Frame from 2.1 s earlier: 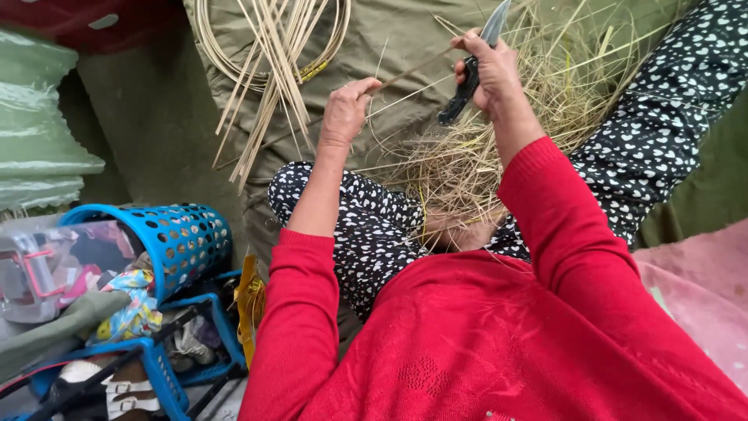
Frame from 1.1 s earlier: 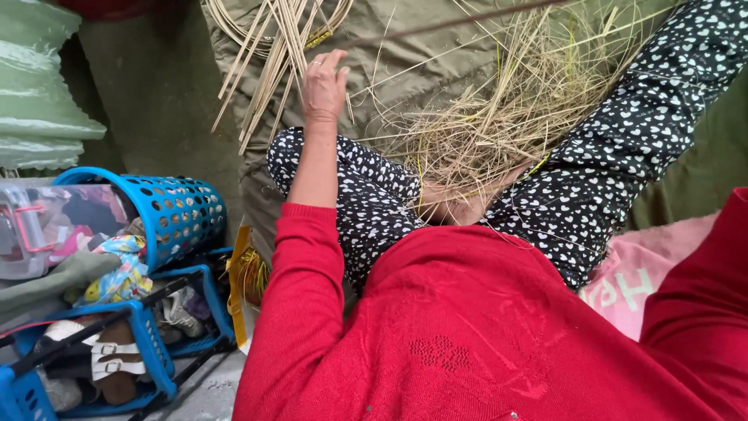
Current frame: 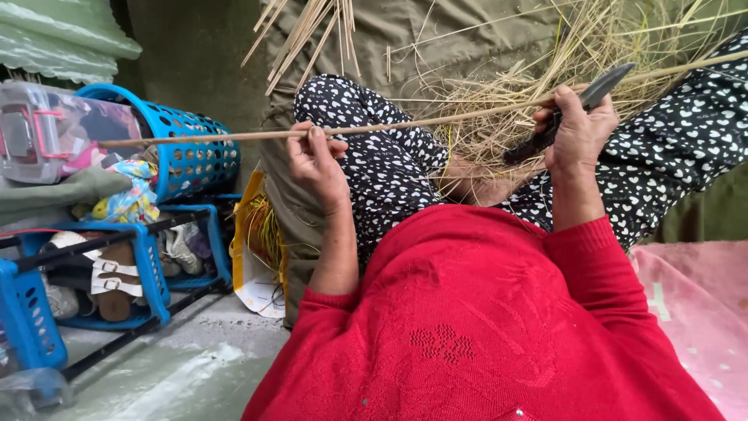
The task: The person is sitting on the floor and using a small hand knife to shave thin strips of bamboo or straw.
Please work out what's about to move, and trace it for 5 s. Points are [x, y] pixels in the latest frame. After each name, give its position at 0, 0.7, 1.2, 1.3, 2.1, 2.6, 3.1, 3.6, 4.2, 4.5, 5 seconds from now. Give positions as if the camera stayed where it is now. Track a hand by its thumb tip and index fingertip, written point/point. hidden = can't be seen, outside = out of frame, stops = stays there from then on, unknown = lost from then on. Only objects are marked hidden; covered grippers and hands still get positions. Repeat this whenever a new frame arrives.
small knife with black handle: [567, 113] [576, 117] [578, 118] [604, 116] [502, 146] [478, 140] [420, 188] [418, 214] [468, 165] [491, 156] [535, 140]
long thin bamboo strip: [456, 117] [459, 111] [495, 108] [491, 107] [427, 103] [455, 119] [522, 58] [458, 95] [522, 86] [559, 74] [594, 79]
thin bamboo strip, shorter length: hidden hidden hidden hidden hidden hidden [382, 142] [370, 116] [473, 83] [542, 60] [558, 75]
left hand: [316, 132]/[310, 122] [324, 125]/[318, 117] [375, 123]/[369, 116] [345, 125]/[336, 116] [377, 110]/[382, 106] [421, 121]/[432, 117] [358, 112]/[377, 101] [305, 62]/[327, 49] [450, 132]/[456, 123] [504, 158]/[516, 148] [482, 154]/[507, 125]
right hand: [562, 88]/[574, 87] [579, 89]/[588, 92] [587, 89]/[587, 88] [610, 85]/[609, 88] [497, 120]/[493, 124] [479, 109]/[467, 132] [424, 191]/[436, 203] [424, 225]/[424, 229] [465, 175]/[484, 187] [459, 190]/[478, 194] [508, 156]/[523, 154]

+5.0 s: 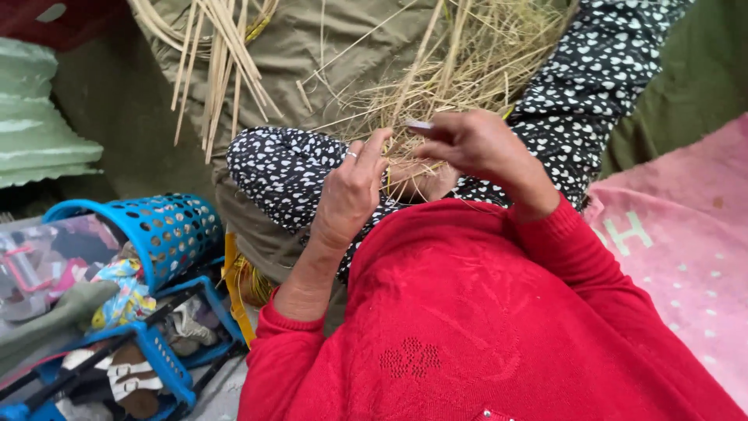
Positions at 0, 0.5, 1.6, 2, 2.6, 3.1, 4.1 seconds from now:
small knife with black handle: [430, 129] [436, 137] [435, 148] [434, 147] [465, 108] [434, 131] [417, 151]
long thin bamboo strip: [453, 53] [425, 50] [408, 62] [406, 65] [452, 127] [439, 96] [428, 99]
thin bamboo strip, shorter length: [417, 64] [364, 123] stops
left hand: [385, 163]/[393, 129] [407, 172]/[408, 134] [407, 180]/[410, 147] [409, 178]/[413, 143] [413, 199]/[418, 166] [408, 183]/[405, 155] [403, 174]/[406, 148]
right hand: [411, 154]/[427, 144] [412, 146]/[420, 140] [407, 165]/[429, 156] [407, 160]/[421, 159] [446, 100]/[458, 105] [402, 150]/[419, 147] [410, 153]/[413, 169]

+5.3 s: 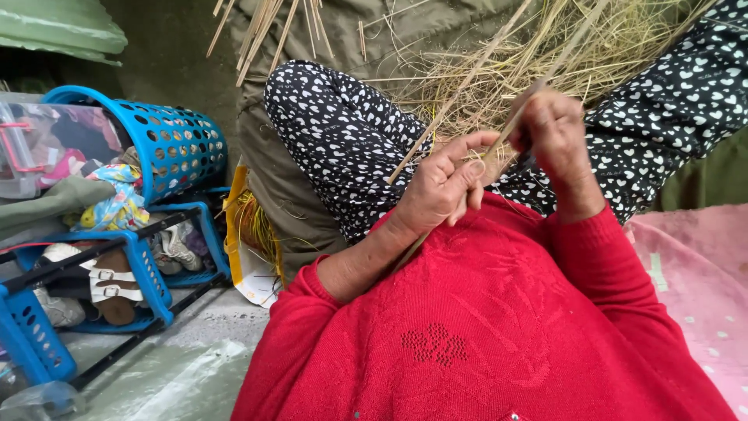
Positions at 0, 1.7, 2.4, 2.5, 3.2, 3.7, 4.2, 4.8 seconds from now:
small knife with black handle: [525, 117] [630, 135] [549, 137] [543, 125] [524, 107] [537, 109] [520, 117] [518, 140]
long thin bamboo strip: [547, 80] [455, 107] [486, 26] [484, 29] [494, 98] [518, 89] [534, 88] [541, 108]
thin bamboo strip, shorter length: [459, 90] [510, 21] [471, 20] [471, 21] [477, 114] [495, 111] [475, 112] [510, 73]
left hand: [480, 162]/[492, 135] [493, 44]/[504, 42] [455, 68]/[468, 48] [453, 74]/[465, 53] [442, 134]/[454, 129] [420, 153]/[428, 147] [412, 150]/[409, 140] [416, 117]/[414, 113]
right hand: [528, 97]/[511, 137] [655, 93]/[623, 125] [556, 106]/[538, 99] [549, 95]/[530, 100] [527, 62]/[518, 95] [547, 64]/[532, 95] [529, 80]/[507, 114] [527, 118]/[509, 139]

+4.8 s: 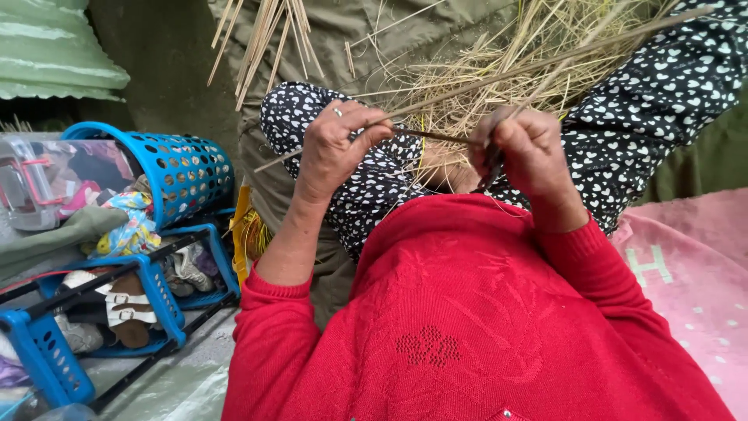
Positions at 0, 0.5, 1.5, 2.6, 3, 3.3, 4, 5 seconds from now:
small knife with black handle: [496, 146] [527, 82] [596, 108] [555, 103] [557, 117] [551, 141] [509, 162] [456, 148]
long thin bamboo strip: [514, 115] [509, 103] [527, 45] [525, 21] [454, 68] [412, 65] [437, 77] [466, 45]
thin bamboo strip, shorter length: [479, 84] [533, 76] outside outside hidden hidden hidden hidden
left hand: [395, 131]/[394, 128] [433, 178]/[438, 171] [422, 3]/outside [490, 72]/[495, 53] [463, 76]/[452, 67] [395, 124]/[395, 120] [400, 138]/[403, 138] [424, 131]/[430, 122]
right hand: [501, 125]/[488, 146] [523, 77]/[530, 93] [611, 84]/[610, 84] [546, 89]/[553, 83] [556, 99]/[556, 85] [550, 122]/[549, 107] [514, 132]/[498, 135] [444, 122]/[432, 99]

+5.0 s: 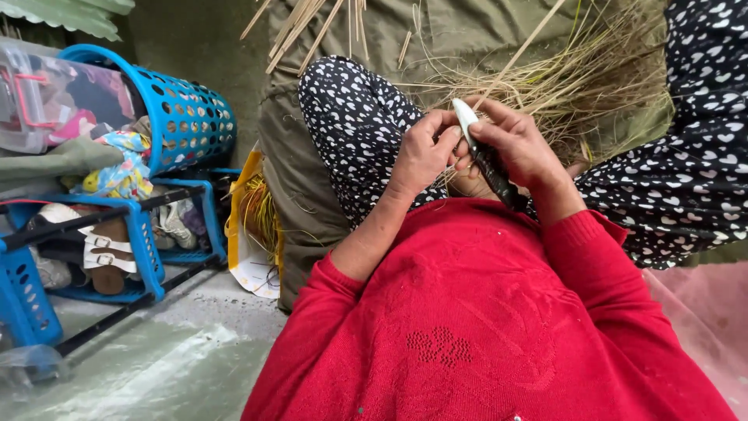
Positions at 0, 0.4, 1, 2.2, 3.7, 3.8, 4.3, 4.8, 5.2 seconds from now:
small knife with black handle: [484, 152] [494, 168] [508, 153] [523, 148] [500, 157] [505, 156] [545, 133] [494, 158] [486, 156]
long thin bamboo strip: [520, 53] [542, 65] [530, 97] [534, 100] [540, 90] [543, 93] [516, 125] [482, 77] [533, 90]
left hand: [456, 130]/[462, 122] [460, 149]/[469, 133] [434, 179]/[443, 167] [421, 188]/[427, 181] [455, 164]/[460, 157] [451, 170]/[456, 164] [420, 197]/[424, 189] [425, 162]/[429, 152] [451, 152]/[455, 148]
right hand: [478, 125]/[469, 100] [487, 145]/[472, 125] [502, 137]/[489, 129] [517, 130]/[511, 133] [495, 146]/[480, 138] [502, 143]/[490, 140] [543, 115]/[528, 109] [497, 138]/[476, 106] [482, 143]/[466, 136]

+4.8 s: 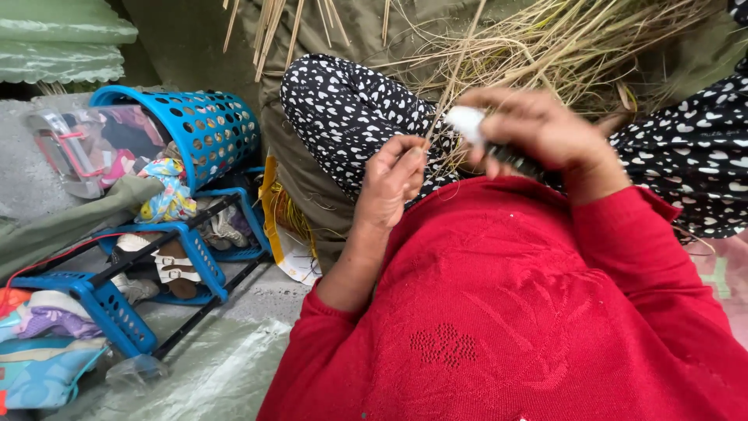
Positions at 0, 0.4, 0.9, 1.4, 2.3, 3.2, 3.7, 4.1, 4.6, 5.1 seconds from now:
small knife with black handle: [493, 144] [486, 143] [513, 119] [600, 74] [506, 129] hidden hidden hidden [554, 123] [508, 138]
long thin bamboo strip: [458, 64] [517, 70] [503, 86] [460, 109] [531, 66] [413, 97] [447, 93] [475, 89] [513, 85] [505, 95]
left hand: [420, 160]/[424, 146] [446, 144]/[451, 138] [429, 176]/[433, 169] [400, 201]/[404, 195] [468, 132]/[468, 128] [399, 150]/[401, 148] [477, 223]/[474, 218] [493, 153]/[488, 148] [461, 126]/[469, 127] [480, 180]/[485, 149]
right hand: [493, 122]/[466, 89] [479, 130]/[460, 124] [505, 100]/[498, 103] [596, 13]/[592, 23] [494, 110]/[483, 102] unknown

